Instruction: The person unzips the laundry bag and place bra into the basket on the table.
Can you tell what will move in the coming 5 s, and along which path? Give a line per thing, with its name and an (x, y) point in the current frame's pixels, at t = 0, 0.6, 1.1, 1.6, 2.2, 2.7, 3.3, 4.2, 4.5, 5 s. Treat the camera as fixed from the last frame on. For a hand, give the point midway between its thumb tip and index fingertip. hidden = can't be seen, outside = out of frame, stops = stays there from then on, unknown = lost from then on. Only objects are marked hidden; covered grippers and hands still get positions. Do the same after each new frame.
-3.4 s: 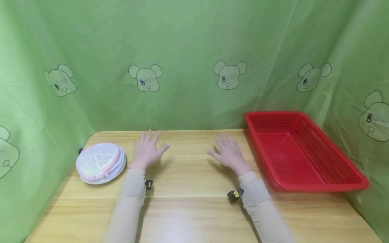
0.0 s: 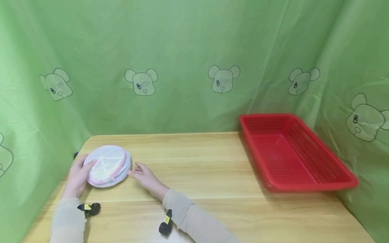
round white mesh laundry bag with pink zipper: (108, 166) (121, 165) (133, 164) (148, 162) (168, 160) (180, 160) stops
left hand: (102, 156) (119, 156) (133, 156) (148, 155) (168, 152) (179, 152) (177, 148) (171, 157) (173, 159) (176, 163)
right hand: (143, 166) (148, 163) (159, 162) (173, 161) (192, 160) (203, 161) (208, 160) (203, 172) stops

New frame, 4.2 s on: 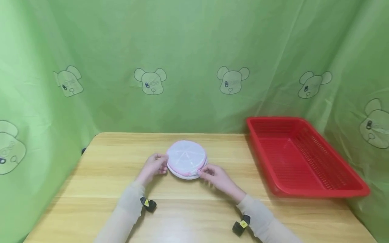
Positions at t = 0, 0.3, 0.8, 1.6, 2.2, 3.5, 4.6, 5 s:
left hand: (177, 156) (179, 159) (182, 163) stops
right hand: (208, 173) (207, 174) (207, 175) (208, 175) (211, 173) (215, 167) (217, 163) (218, 164)

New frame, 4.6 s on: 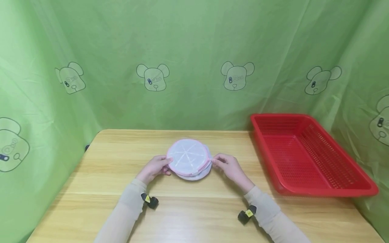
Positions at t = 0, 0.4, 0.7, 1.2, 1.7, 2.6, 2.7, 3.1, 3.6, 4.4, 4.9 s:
right hand: (221, 160) (222, 162) (221, 164) (219, 167) (214, 171) (210, 174) (210, 174) (210, 174) (210, 174) (213, 172) (215, 170)

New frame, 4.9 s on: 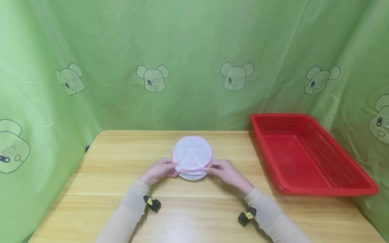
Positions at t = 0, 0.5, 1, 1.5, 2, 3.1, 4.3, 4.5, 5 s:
right hand: (215, 170) (217, 168) (219, 167) (220, 166) (223, 163) (224, 163) (215, 171) (214, 172) (211, 173)

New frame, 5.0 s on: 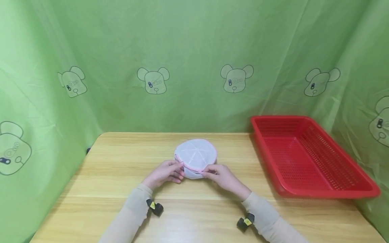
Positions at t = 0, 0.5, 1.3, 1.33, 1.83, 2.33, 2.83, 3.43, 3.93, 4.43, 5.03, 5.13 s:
right hand: (212, 175) (211, 175) (212, 175) (212, 175) (216, 172) (218, 170) (222, 168) (224, 167) (222, 169) (218, 172) (215, 174) (214, 174)

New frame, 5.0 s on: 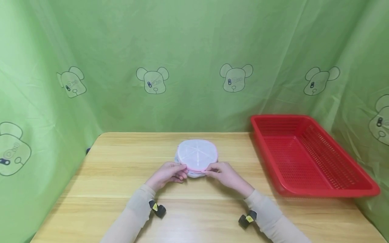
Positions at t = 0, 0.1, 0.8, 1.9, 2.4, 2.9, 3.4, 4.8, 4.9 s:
right hand: (215, 174) (214, 174) (212, 176) (217, 170) (222, 168) (224, 166) stops

